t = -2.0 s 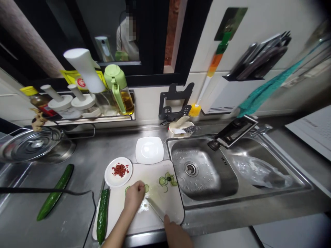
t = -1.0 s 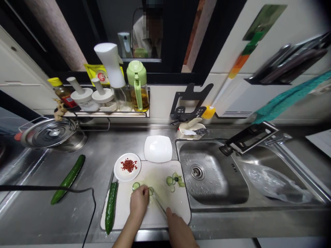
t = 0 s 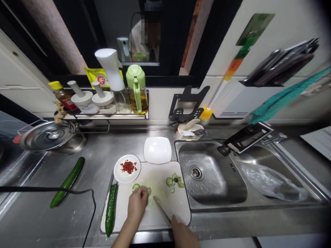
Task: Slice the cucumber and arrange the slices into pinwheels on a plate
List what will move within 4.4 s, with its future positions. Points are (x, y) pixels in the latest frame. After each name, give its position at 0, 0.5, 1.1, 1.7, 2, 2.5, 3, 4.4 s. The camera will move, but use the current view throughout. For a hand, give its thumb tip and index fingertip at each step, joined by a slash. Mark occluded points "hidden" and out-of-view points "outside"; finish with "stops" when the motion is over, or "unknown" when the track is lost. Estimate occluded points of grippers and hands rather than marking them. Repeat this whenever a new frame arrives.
thin cucumber slice: (148, 191) (136, 188) stops
thin cucumber slice: (169, 181) (169, 181) (169, 181) (171, 182) (170, 182) (153, 189) (149, 194) (151, 192)
left hand: (146, 189)/(147, 193) (132, 188)/(133, 188) (160, 183)/(160, 178) (166, 182)/(169, 181) (166, 182)/(169, 182) (149, 190)/(150, 193) (145, 195)/(147, 196) (146, 191)/(149, 193)
right hand: (183, 239)/(172, 218) (183, 239)/(171, 218) (181, 239)/(171, 219) (181, 235)/(172, 222) (182, 234)/(172, 221) (184, 238)/(172, 218) (185, 236)/(172, 218) (180, 225)/(168, 210)

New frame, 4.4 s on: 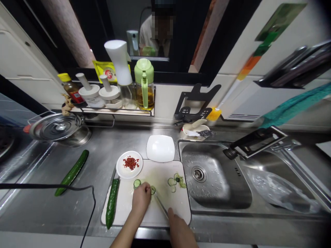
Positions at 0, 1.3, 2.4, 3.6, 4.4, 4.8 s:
kitchen knife with black handle: (162, 207) (165, 208) hidden (181, 174) (184, 182) (184, 182)
white square plate: (160, 148) (160, 148) (160, 148) (160, 148) (162, 148) (163, 183)
thin cucumber slice: (153, 190) (139, 184) stops
left hand: (147, 188)/(150, 191) (139, 185)/(139, 188) (134, 190)/(132, 183) (139, 178)/(137, 171) (148, 150)/(148, 152) (143, 185)/(143, 183)
right hand: (180, 226)/(169, 209) (185, 240)/(173, 217) unknown

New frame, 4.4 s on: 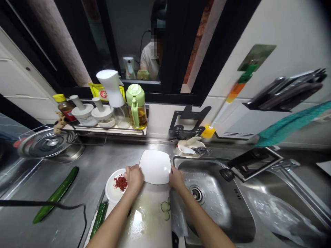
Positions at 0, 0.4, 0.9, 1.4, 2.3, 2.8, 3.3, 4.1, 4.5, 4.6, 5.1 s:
white square plate: (155, 167) (154, 208) (151, 222) (150, 219) stops
thin cucumber slice: (127, 208) (127, 208) (127, 208) (127, 208) (126, 208) (126, 209) (145, 222) (146, 228) (149, 219) (151, 218) (152, 202)
left hand: (139, 169)/(140, 170) (131, 212)/(133, 208) (128, 227)/(130, 222) (127, 225)/(130, 221) (124, 213)/(124, 211) (128, 213)/(126, 216) (143, 219)/(141, 220) (142, 224)/(145, 216) (148, 214)/(147, 212) (149, 211)/(148, 209) (147, 195)/(148, 198)
right hand: (172, 173)/(169, 172) (178, 217)/(171, 204) (177, 233)/(169, 220) (174, 229)/(170, 216) (171, 232)/(171, 214) (169, 228)/(170, 210) (148, 221)/(148, 223) (147, 232)/(146, 235) (153, 222)/(151, 225) (155, 219)/(153, 222) (157, 206)/(157, 204)

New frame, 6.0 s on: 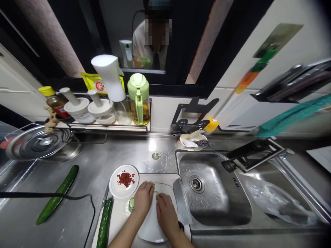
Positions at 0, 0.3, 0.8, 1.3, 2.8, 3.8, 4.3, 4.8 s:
thin cucumber slice: (132, 203) (132, 203) (132, 203) (132, 203) (133, 203) (132, 204) (148, 216) (154, 213)
left hand: (151, 186)/(153, 188) (152, 186)/(153, 188) (152, 186)/(154, 187) (131, 197)/(132, 195) (129, 205)/(131, 199) (132, 203)/(131, 206) (149, 206)/(147, 206) (152, 200)/(151, 210)
right hand: (160, 203)/(155, 197) (162, 207)/(155, 196) (163, 208)/(155, 196) (162, 210)/(157, 199) (164, 226)/(157, 216) (160, 223)/(153, 218) (151, 209)/(149, 210) (158, 211)/(156, 212)

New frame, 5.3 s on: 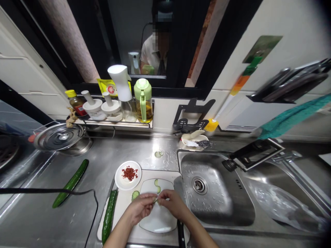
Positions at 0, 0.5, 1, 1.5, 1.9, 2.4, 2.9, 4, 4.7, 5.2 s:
thin cucumber slice: (156, 200) (157, 193) (157, 187) stops
left hand: (156, 197)/(156, 196) (155, 192)/(154, 193) (152, 187)/(153, 186) (152, 187)/(153, 185) (152, 187)/(154, 185) (153, 187)/(154, 186) (152, 187)/(154, 190) (133, 197)/(133, 190) (133, 196)/(135, 193) (131, 195)/(133, 195)
right hand: (160, 200)/(159, 202) (162, 193)/(161, 196) (162, 182)/(160, 185) (161, 181)/(160, 184) (161, 180)/(160, 184) (161, 182)/(161, 185) (164, 185)/(162, 186) (164, 215)/(160, 217) stops

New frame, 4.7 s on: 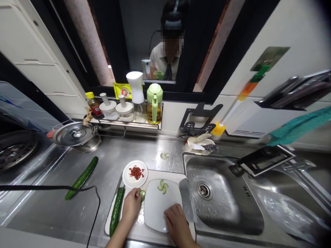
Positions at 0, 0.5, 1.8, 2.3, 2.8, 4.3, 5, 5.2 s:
thin cucumber slice: (142, 194) (141, 195) (165, 211) (167, 214) (171, 211) (176, 204) stops
left hand: (140, 195)/(141, 192) (137, 194)/(140, 194) (164, 205)/(163, 207) (166, 203)/(168, 212) (170, 210)/(167, 208) (170, 204)/(172, 207) (171, 205)/(174, 206) (171, 205)/(174, 205)
right hand: (169, 217)/(164, 217) (168, 216)/(164, 218) (167, 208)/(167, 210) (170, 214)/(169, 214) (178, 209)/(176, 208) (183, 218)/(177, 206) (184, 215)/(177, 203) (182, 207)/(177, 201)

